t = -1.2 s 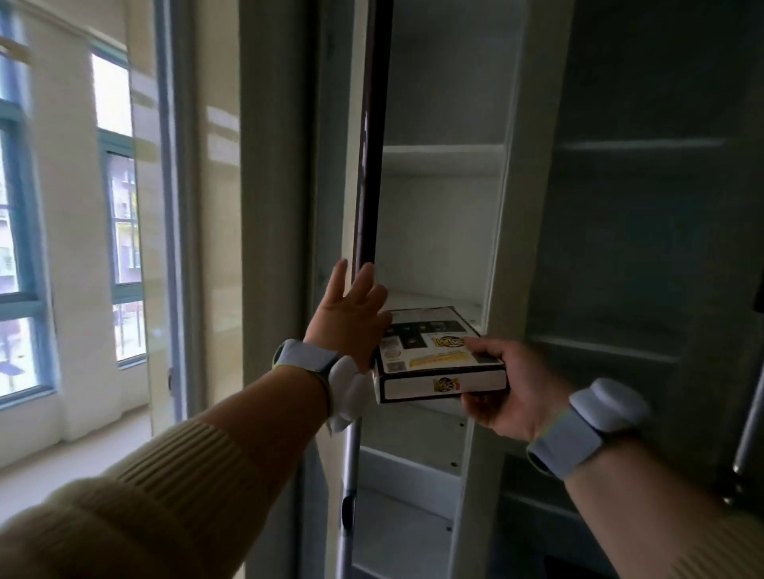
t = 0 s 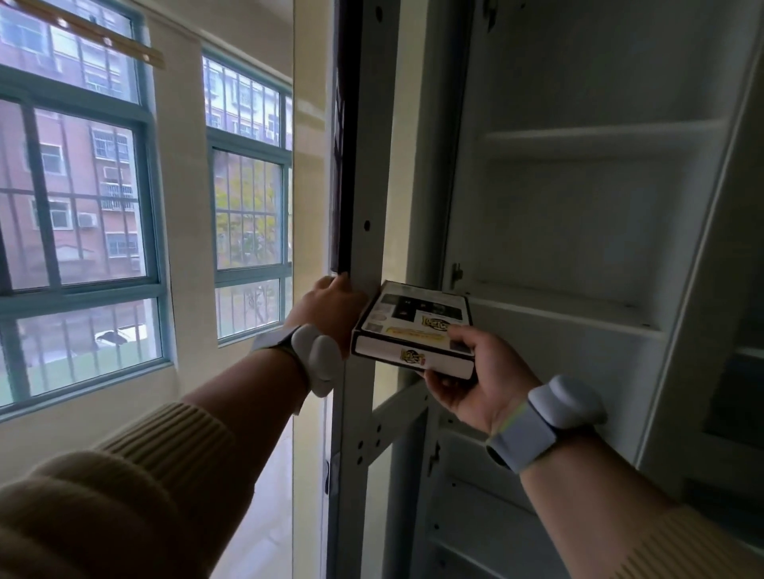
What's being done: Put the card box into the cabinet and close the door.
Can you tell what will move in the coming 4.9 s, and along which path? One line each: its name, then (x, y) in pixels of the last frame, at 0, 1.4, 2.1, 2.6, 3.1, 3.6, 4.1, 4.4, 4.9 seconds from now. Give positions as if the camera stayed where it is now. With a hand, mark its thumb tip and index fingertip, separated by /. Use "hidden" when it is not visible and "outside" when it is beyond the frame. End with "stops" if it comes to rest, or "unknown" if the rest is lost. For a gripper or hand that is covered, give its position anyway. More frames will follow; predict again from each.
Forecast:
black and white card box: (414, 327) (576, 289) (570, 300) stops
cream-framed glass cabinet door: (388, 286) (387, 275) (387, 275) (387, 275) (387, 275) (387, 275) (386, 281) (386, 289) (472, 305)
left hand: (367, 326)/(367, 305) (576, 306)/(564, 286) (565, 307)/(553, 296) (570, 297)/(546, 266) (556, 299)/(549, 305) (457, 297)/(458, 301) (337, 314)/(339, 290) (329, 319)/(346, 304) (467, 346)/(488, 335)
right hand: (440, 332)/(423, 340) (598, 290)/(585, 298) (595, 300)/(593, 313) (595, 284)/(594, 289) (569, 298)/(563, 309) (458, 297)/(451, 306) (364, 308)/(372, 285) (367, 312)/(381, 291) (474, 318)/(483, 309)

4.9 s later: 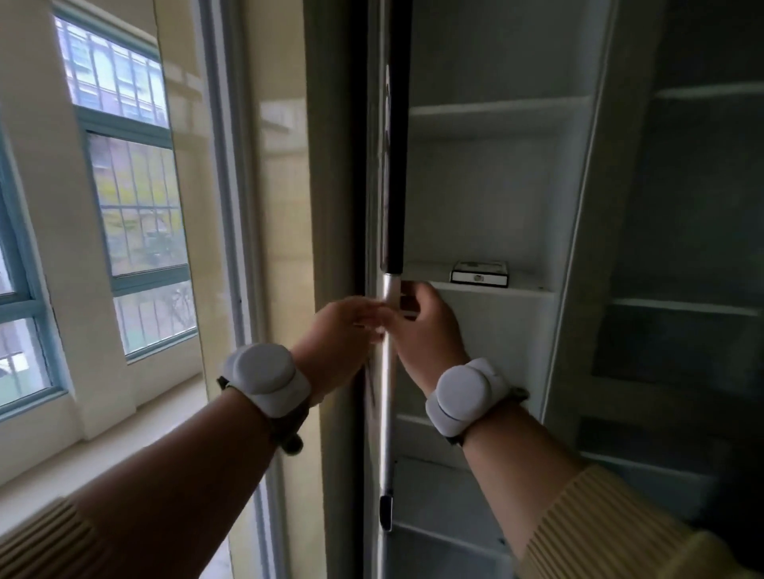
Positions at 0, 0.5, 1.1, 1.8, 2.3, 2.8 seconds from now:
cream-framed glass cabinet door: (383, 286) (455, 260) (466, 250) (468, 244) (471, 245) (475, 246)
left hand: (372, 330)/(392, 316) (527, 312)/(543, 288) (544, 309)/(561, 272) (541, 303)/(557, 270) (542, 304)/(556, 271) (545, 310)/(555, 276)
right hand: (375, 301)/(385, 290) (546, 284)/(540, 290) (577, 281)/(574, 258) (580, 297)/(567, 263) stops

